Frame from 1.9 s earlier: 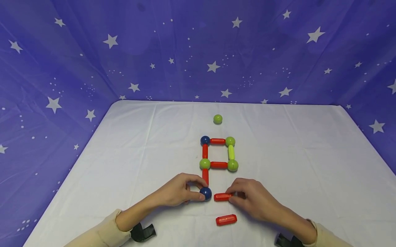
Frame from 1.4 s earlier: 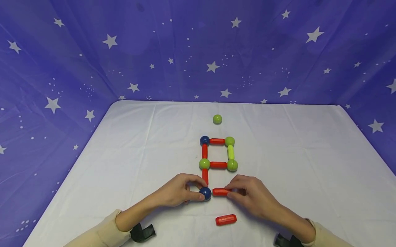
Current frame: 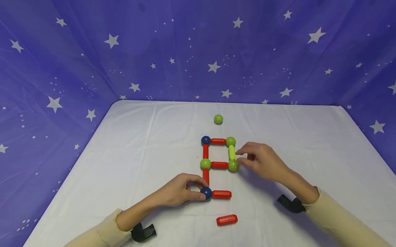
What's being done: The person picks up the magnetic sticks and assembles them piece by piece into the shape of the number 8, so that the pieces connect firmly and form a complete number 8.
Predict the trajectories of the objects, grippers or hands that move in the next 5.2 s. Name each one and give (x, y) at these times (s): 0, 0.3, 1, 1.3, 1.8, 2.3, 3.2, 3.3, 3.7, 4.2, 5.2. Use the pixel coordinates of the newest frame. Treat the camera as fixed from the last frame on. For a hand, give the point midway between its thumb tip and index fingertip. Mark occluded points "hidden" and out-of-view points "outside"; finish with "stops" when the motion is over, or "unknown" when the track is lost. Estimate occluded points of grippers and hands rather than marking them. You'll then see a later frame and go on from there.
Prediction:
green magnetic ball: (218, 119) (218, 119) (218, 119) (218, 119) (218, 120) (219, 120) (232, 145) (233, 151) (238, 171) (240, 189) (238, 193)
right hand: (236, 160) (232, 139) (218, 118) (216, 119) (216, 119) (216, 120) (232, 147) (233, 153) (238, 174) (238, 192) (236, 196)

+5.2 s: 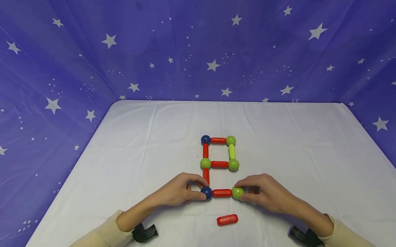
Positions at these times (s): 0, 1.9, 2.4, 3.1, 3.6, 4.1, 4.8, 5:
red magnetic stick: (227, 220) (227, 220) (228, 220) (228, 218) (233, 202) (243, 182) (248, 173) (246, 172)
right hand: (236, 196) (230, 213) (225, 224) (226, 223) (232, 206) (244, 186) (249, 176) (248, 175)

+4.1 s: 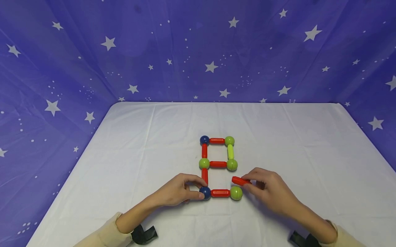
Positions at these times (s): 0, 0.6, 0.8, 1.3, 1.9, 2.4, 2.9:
red magnetic stick: (241, 182) (246, 172) (245, 172) (241, 174) (236, 178) (235, 179) hidden
right hand: (242, 185) (247, 175) (246, 175) (242, 178) (234, 181) (233, 181) unknown

